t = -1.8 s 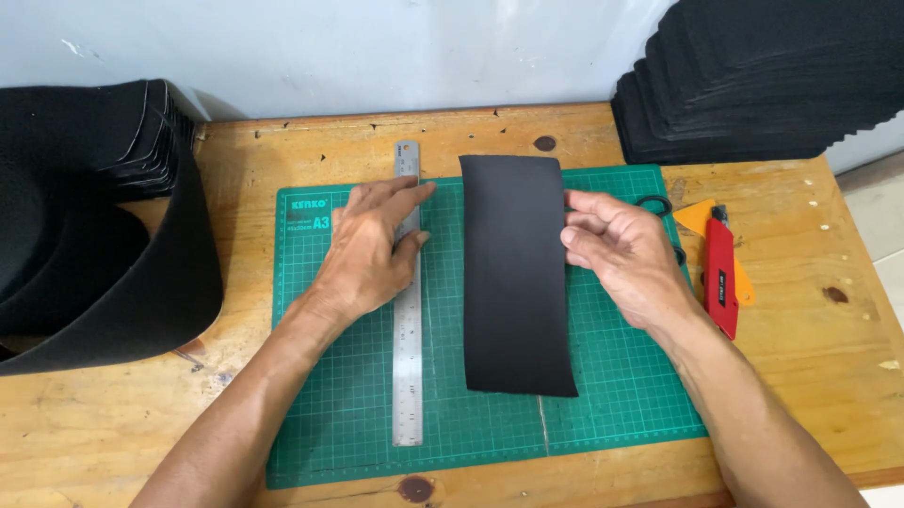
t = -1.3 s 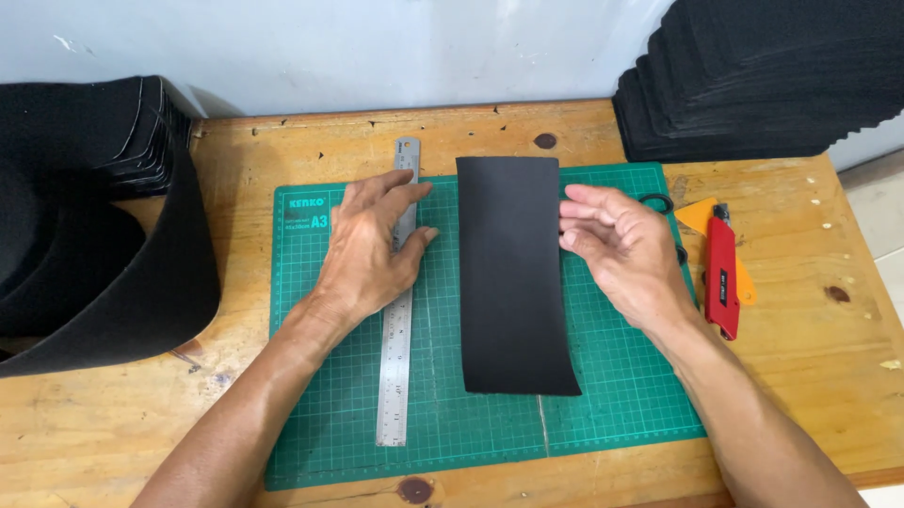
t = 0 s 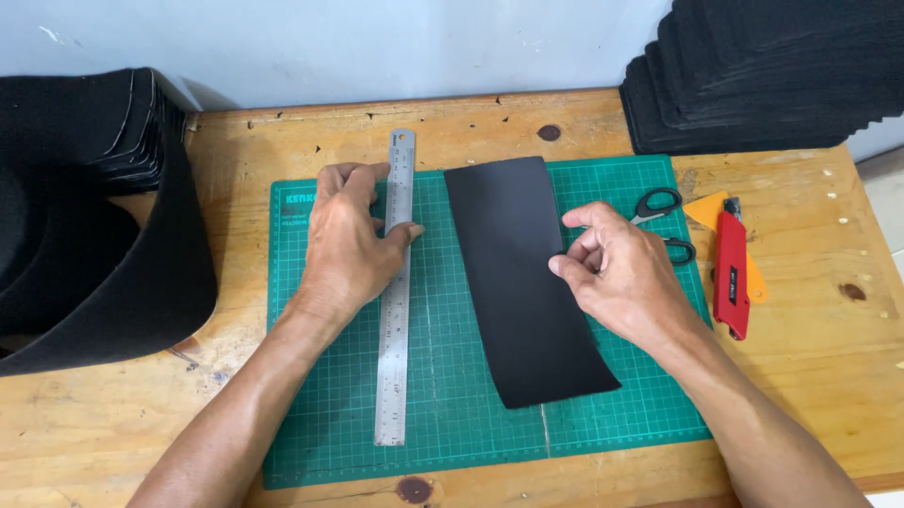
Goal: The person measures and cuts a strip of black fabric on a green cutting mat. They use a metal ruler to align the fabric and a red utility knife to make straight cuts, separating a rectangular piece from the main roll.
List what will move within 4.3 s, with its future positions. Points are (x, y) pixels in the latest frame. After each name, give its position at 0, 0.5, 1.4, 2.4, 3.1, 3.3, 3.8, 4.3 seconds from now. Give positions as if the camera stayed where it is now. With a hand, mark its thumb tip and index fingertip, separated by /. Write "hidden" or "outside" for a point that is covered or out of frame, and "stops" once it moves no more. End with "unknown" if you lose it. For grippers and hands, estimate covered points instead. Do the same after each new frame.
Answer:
black rectangular fabric piece: (520, 282) (529, 245) (509, 233) (517, 233) (509, 234) stops
metal ruler: (395, 288) (393, 288) (392, 292) (390, 290) (367, 277) (366, 277) (392, 257) (364, 270)
left hand: (415, 232)/(388, 171) (405, 237)/(364, 169) (452, 229)/(454, 214) (408, 231)/(378, 176) (346, 375)/(388, 312) (366, 368)/(386, 307) (420, 328)/(424, 293) (424, 322)/(412, 297)
right hand: (561, 264)/(564, 225) (578, 237)/(586, 207) (561, 233)/(552, 215) (571, 238)/(577, 210) (557, 251)/(557, 211) (543, 268)/(545, 227) (533, 335)/(551, 259) (529, 314)/(548, 244)

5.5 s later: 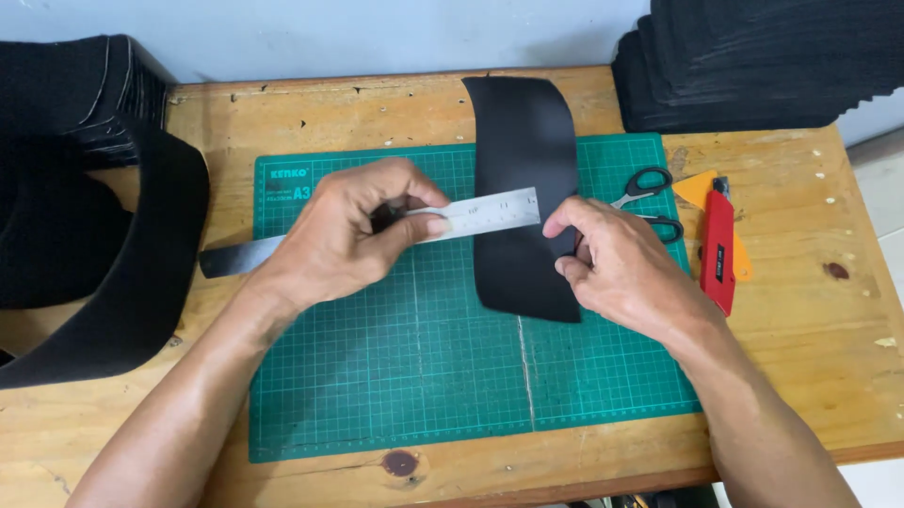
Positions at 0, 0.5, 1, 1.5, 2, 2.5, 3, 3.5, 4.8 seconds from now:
metal ruler: (374, 233) (381, 285) (405, 301) (404, 304) (410, 303) (417, 306) stops
left hand: (443, 224)/(446, 217) (476, 290)/(470, 294) (451, 308)/(516, 280) (448, 304)/(510, 276) (473, 309)/(502, 282) (479, 308)/(509, 278) (478, 313)/(503, 283) (472, 326)/(499, 288) (472, 314)/(499, 305)
right hand: (567, 266)/(548, 237) (566, 261)/(548, 238) (572, 245)/(548, 242) (570, 256)/(558, 238) (569, 256)/(557, 237) (568, 256)/(558, 237) (568, 255)/(559, 236) (570, 256)/(558, 236) (569, 269)/(558, 237)

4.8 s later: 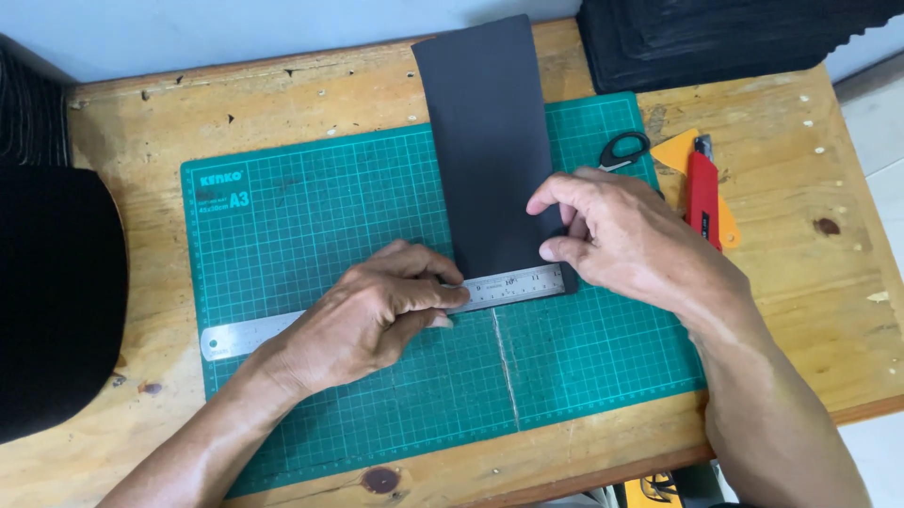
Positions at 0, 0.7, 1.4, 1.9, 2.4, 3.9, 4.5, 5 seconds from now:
right hand: (547, 253)/(533, 219) (556, 266)/(544, 238) (557, 258)/(545, 235) (558, 260)/(548, 239) (557, 258)/(546, 238) (557, 256)/(546, 239) (557, 253)/(547, 237) (567, 252)/(541, 233)

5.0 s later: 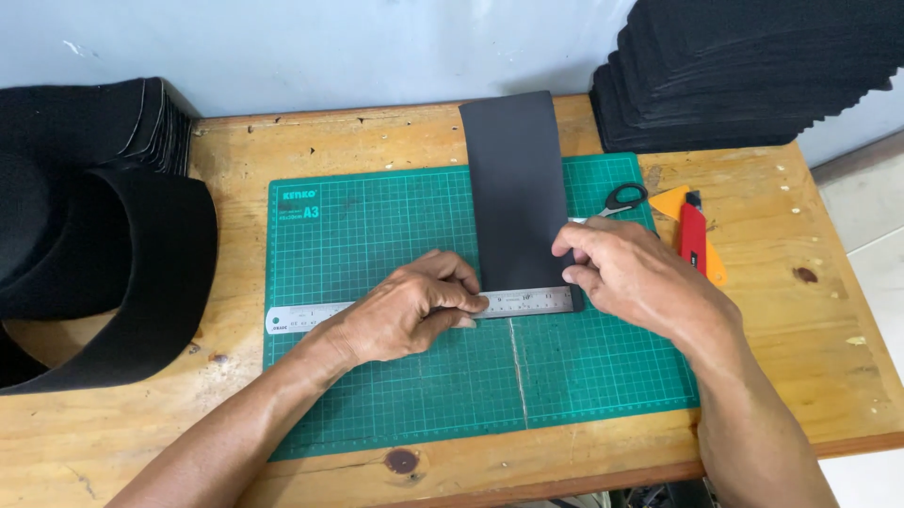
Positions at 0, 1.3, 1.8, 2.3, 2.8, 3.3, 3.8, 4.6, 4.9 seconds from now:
red utility knife: (692, 244) (692, 244) (692, 244) (692, 244) (692, 244) (692, 244) (692, 244) (692, 281) (615, 353)
left hand: (472, 318)/(486, 314) (467, 318)/(475, 319) (468, 317)/(474, 319) (466, 317)/(468, 323) (464, 313)/(467, 321) (481, 309)/(478, 314) (529, 297)/(563, 299) stops
right hand: (577, 272)/(556, 256) (569, 321)/(557, 317) (568, 320)/(556, 316) (570, 324)/(554, 315) (569, 326)/(560, 303) (569, 325)/(558, 303) (577, 321)/(560, 302) (688, 295)/(696, 247) (602, 369)/(616, 312)

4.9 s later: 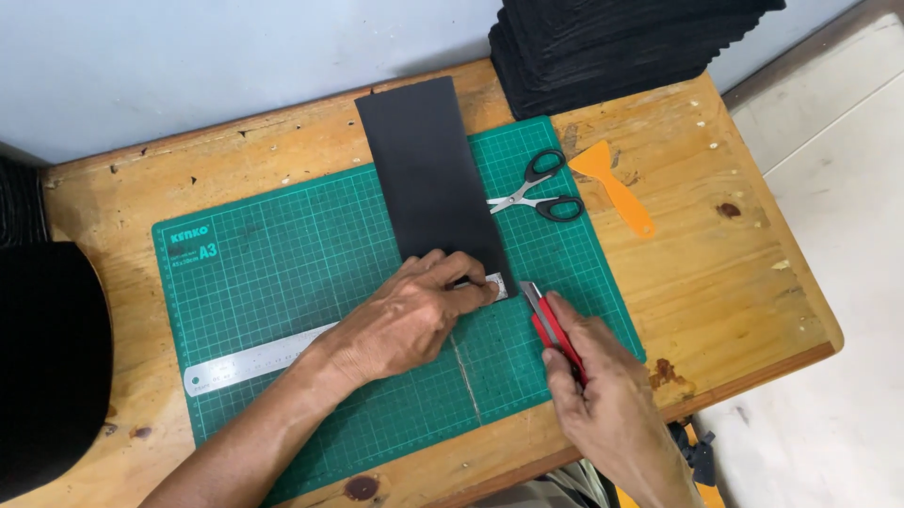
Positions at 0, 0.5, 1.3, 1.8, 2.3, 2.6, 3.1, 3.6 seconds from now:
red utility knife: (555, 336) (541, 338) (536, 342) (534, 345) (546, 352) (540, 347) (533, 342) (553, 358)
right hand: (546, 353)/(552, 292) (539, 358)/(535, 303) (522, 372)/(523, 300) (527, 386)/(527, 306) (539, 372)/(539, 309) (534, 364)/(533, 305) (528, 364)/(527, 301) (553, 380)/(537, 314)

